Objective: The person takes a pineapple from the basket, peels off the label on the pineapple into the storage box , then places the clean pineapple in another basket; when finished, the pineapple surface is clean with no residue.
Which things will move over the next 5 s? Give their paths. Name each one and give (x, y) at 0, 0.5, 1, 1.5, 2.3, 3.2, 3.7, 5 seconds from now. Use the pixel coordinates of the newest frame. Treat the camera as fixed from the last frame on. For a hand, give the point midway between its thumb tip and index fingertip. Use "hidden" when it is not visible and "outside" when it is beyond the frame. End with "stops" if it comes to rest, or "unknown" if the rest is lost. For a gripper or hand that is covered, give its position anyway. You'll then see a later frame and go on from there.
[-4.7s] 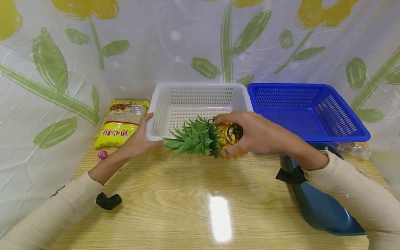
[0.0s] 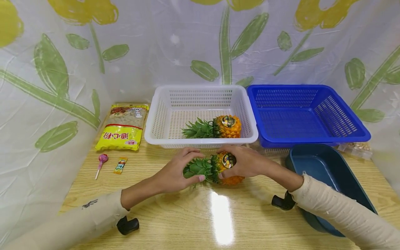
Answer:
round black and gold label: (229, 160) (229, 160) (229, 160) (229, 160) (229, 160) (229, 159) (238, 154) (290, 165)
right hand: (212, 163) (212, 163) (214, 162) (217, 159) (224, 157) (228, 159) (237, 155) (288, 160)

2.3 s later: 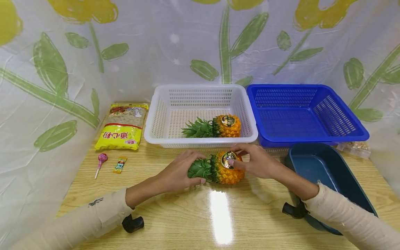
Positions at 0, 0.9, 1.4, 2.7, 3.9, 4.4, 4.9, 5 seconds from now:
round black and gold label: (229, 160) (229, 159) (238, 154) (289, 164) (298, 163) stops
right hand: (224, 156) (228, 158) (237, 154) (287, 159) (292, 161) (293, 157) (296, 156) (297, 156)

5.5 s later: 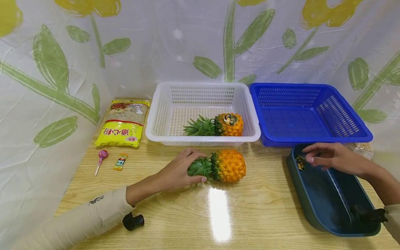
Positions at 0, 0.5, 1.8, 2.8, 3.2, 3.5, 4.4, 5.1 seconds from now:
small pineapple: (221, 167) (221, 167) (220, 167) (220, 166) (220, 167) (220, 167) (224, 171) (246, 169)
right hand: (300, 154) (286, 154) (235, 156) (209, 164) (211, 166) (212, 166) (219, 169) (240, 167)

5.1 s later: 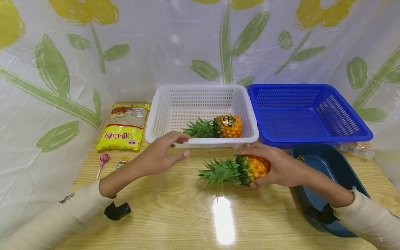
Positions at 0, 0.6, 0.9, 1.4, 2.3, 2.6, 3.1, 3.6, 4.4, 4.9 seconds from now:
small pineapple: (244, 170) (265, 160) (274, 151) (283, 136) (294, 111) (298, 105) (300, 102) (302, 105) (294, 108) (293, 111)
left hand: (185, 146) (180, 136) (181, 139) (181, 145) stops
right hand: (238, 168) (258, 158) (266, 150) (273, 136) (285, 110) (289, 103) (293, 100) (294, 104) (284, 107) (283, 109)

